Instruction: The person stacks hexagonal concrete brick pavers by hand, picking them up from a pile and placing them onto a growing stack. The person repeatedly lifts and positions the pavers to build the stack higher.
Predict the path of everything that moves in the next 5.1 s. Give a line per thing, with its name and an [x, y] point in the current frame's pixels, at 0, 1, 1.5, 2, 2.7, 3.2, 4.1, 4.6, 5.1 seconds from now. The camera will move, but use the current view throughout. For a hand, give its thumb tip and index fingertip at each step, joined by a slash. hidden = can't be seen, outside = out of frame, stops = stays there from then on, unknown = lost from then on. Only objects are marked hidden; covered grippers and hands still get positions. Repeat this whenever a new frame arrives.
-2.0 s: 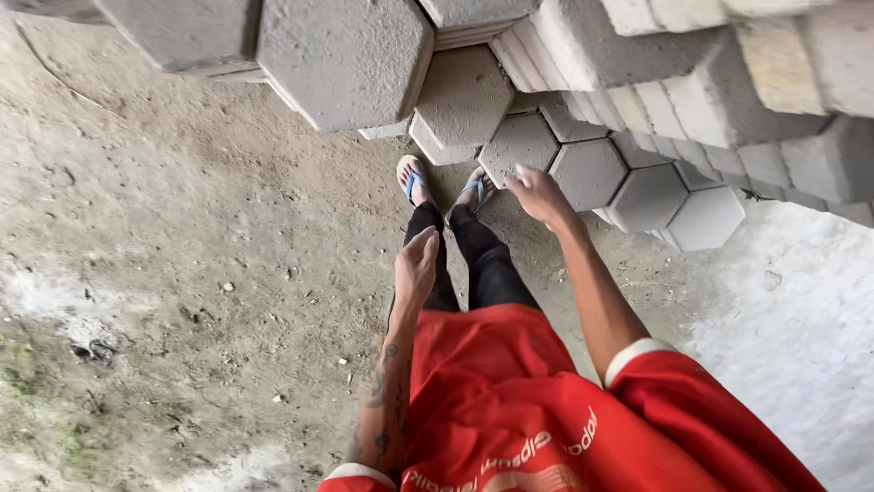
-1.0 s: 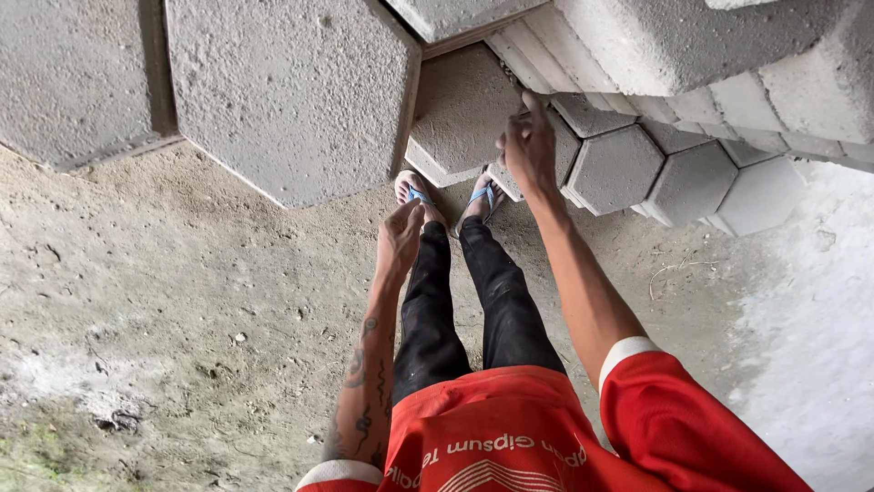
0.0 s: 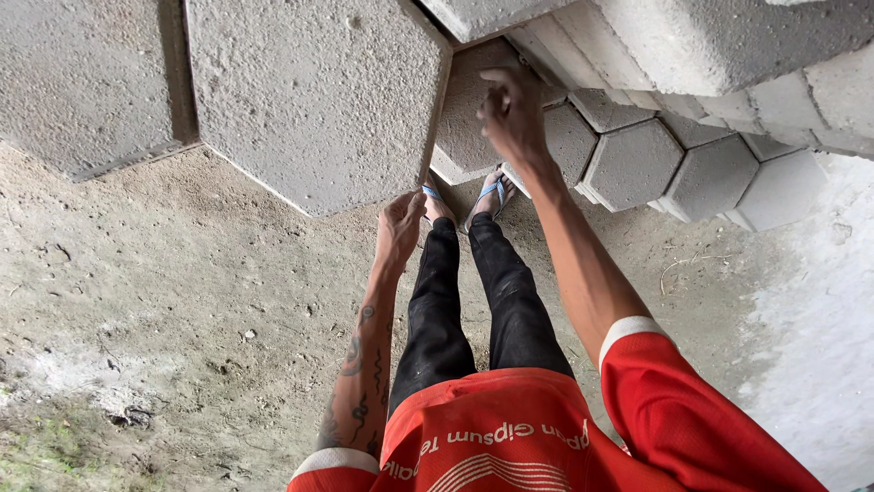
hexagonal concrete paver: [472, 107] [472, 107] [472, 107] [472, 107] [482, 134] [478, 136] hidden hidden hidden
left hand: [421, 194]/[425, 192] [424, 192]/[431, 205] [427, 192]/[430, 194] [425, 189]/[426, 196] [455, 161]/[431, 159] [447, 174]/[432, 169] unknown
right hand: [491, 92]/[481, 73] [496, 103]/[523, 76] [476, 98]/[478, 60] [530, 122]/[519, 110] [509, 176]/[523, 165] [508, 109]/[520, 87] unknown

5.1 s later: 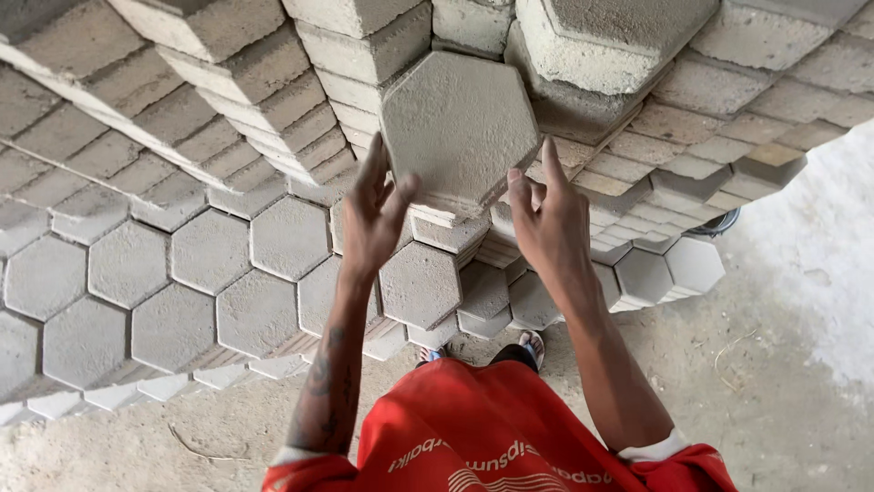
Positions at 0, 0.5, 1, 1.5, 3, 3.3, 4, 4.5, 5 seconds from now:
hexagonal concrete paver: [460, 131] [453, 94] [442, 58] [435, 49] stops
hexagonal concrete paver: hidden hidden hidden hidden [477, 288] [477, 288] [477, 288] [481, 304] [481, 310]
left hand: [426, 171]/[376, 129] [430, 168]/[377, 100] [418, 125]/[364, 56] [415, 138]/[399, 86] [504, 380]/[495, 374] [504, 369]/[499, 367] [475, 354]/[479, 355] [468, 346]/[474, 350] [473, 348]/[476, 360]
right hand: [514, 175]/[550, 139] [451, 182]/[517, 134] [442, 147]/[504, 106] [462, 146]/[497, 84] [555, 335]/[553, 324] [525, 310]/[527, 301] [501, 281]/[509, 278] [496, 328]/[494, 334] [504, 332]/[497, 311]

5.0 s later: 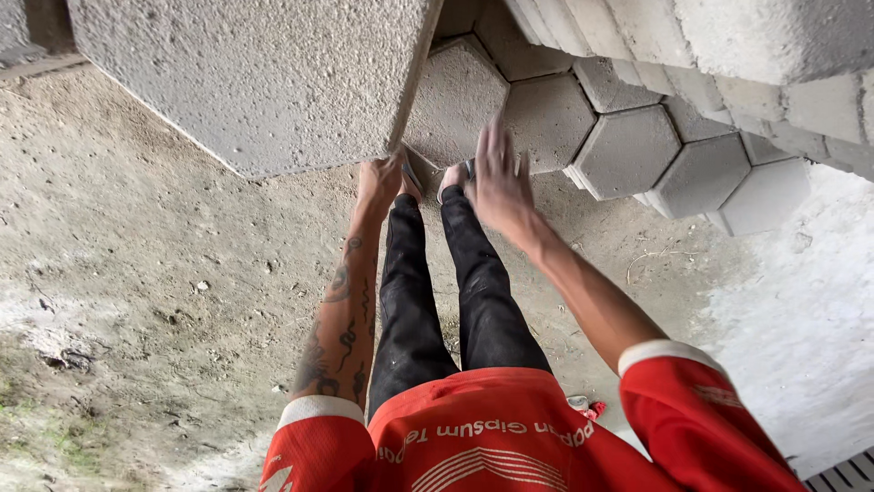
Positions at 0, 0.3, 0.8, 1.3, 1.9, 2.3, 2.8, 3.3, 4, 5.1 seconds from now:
hexagonal concrete paver: [453, 104] [456, 107] [453, 106] [456, 105] [446, 163] outside hidden hidden hidden hidden
left hand: [404, 157]/[399, 178] [386, 163]/[388, 172] [381, 165]/[389, 167] [385, 159]/[383, 175] [420, 181]/[396, 158] outside/[401, 430] unknown
right hand: [467, 182]/[479, 134] [483, 159]/[488, 129] [437, 185]/[446, 167] [492, 90]/[510, 57] [483, 165]/[504, 144] outside/[726, 437] unknown

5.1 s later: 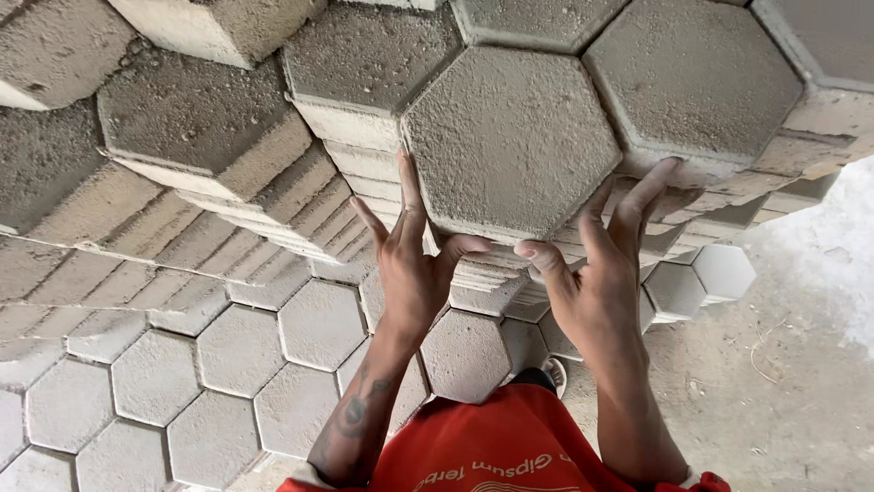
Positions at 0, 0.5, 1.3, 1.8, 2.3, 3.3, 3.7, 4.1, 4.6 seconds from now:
hexagonal concrete paver: [509, 142] [495, 248] hidden hidden hidden hidden hidden hidden hidden
hexagonal concrete paver: [464, 355] [464, 355] [464, 355] [464, 362] [478, 368] [486, 386] [477, 368] [390, 306] [385, 281]
left hand: [487, 243]/[400, 168] [453, 268]/[418, 227] [455, 405]/[448, 387] [418, 404]/[410, 407] [450, 344]/[460, 329] [472, 361]/[465, 342] [451, 354]/[447, 330] [342, 299]/[346, 286] [338, 280]/[331, 261]
right hand: [524, 247]/[560, 237] [534, 275]/[594, 234] [503, 416]/[526, 383] [488, 366]/[514, 354] [464, 370]/[496, 347] [507, 409]/[526, 407] [484, 389]/[515, 384] [392, 320]/[423, 305] [391, 295]/[425, 284]

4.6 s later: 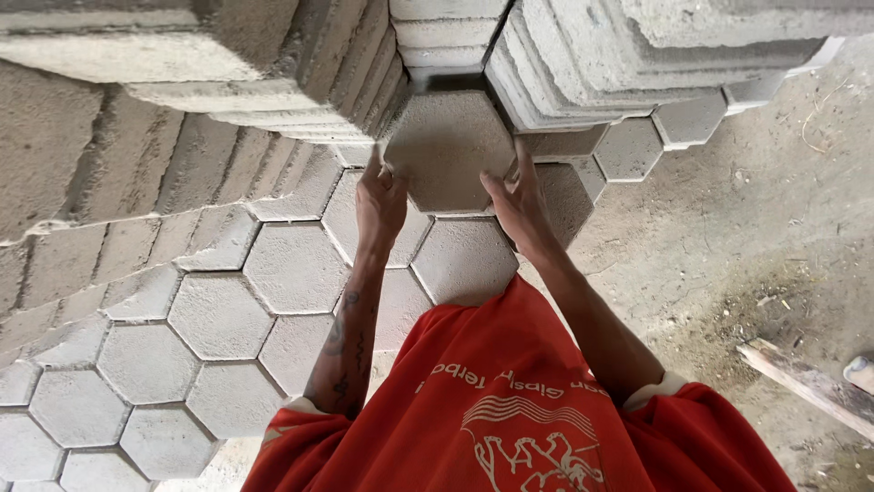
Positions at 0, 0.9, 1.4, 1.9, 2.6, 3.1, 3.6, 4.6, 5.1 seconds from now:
hexagonal concrete paver: [449, 150] [449, 130] [438, 117] [438, 117] [438, 117] [438, 117] [438, 117] hidden hidden
hexagonal concrete paver: [563, 202] [563, 202] [553, 203] [585, 245] [634, 257] [538, 209] [461, 184] [455, 123] [453, 122]
left hand: [410, 168]/[384, 143] [405, 154]/[405, 172] [566, 259]/[540, 269] [588, 230]/[581, 206] [628, 236]/[603, 210] [482, 227]/[470, 187] [422, 184]/[394, 167] [447, 201]/[385, 159] [492, 246]/[480, 221]
right hand: [485, 170]/[517, 143] [500, 152]/[507, 156] [591, 196]/[602, 184] [606, 275]/[611, 270] [666, 303]/[685, 285] [596, 263]/[615, 219] [505, 196]/[532, 175] [481, 196]/[511, 151] [557, 194]/[561, 168]

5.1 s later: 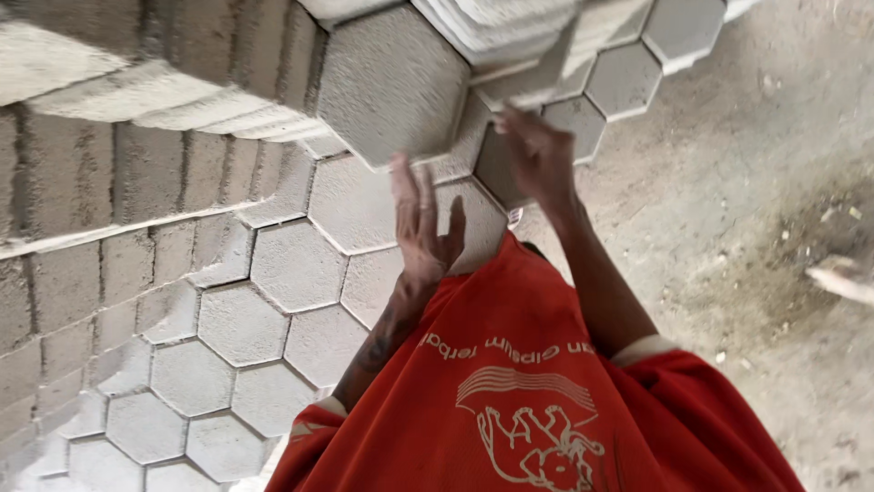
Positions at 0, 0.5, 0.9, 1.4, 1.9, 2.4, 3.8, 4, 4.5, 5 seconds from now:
hexagonal concrete paver: [500, 167] [521, 155] [553, 181] [556, 183] [631, 177] [423, 149] [366, 63] [365, 65] [373, 82] [375, 112]
left hand: [455, 198]/[430, 173] [569, 226]/[570, 205] [562, 163]/[545, 142] [570, 159]/[538, 143] [638, 160]/[587, 144] [351, 156]/[344, 156] [379, 154]/[355, 100] [376, 161]/[358, 103] [385, 195]/[357, 163] [514, 309]/[506, 288]
right hand: [506, 127]/[505, 99] [558, 158]/[571, 146] [587, 202]/[594, 198] [608, 190]/[604, 193] [712, 202]/[712, 188] [488, 153]/[503, 114] [409, 140]/[382, 100] [408, 148]/[384, 105] [446, 186]/[422, 152] [521, 244]/[506, 227]

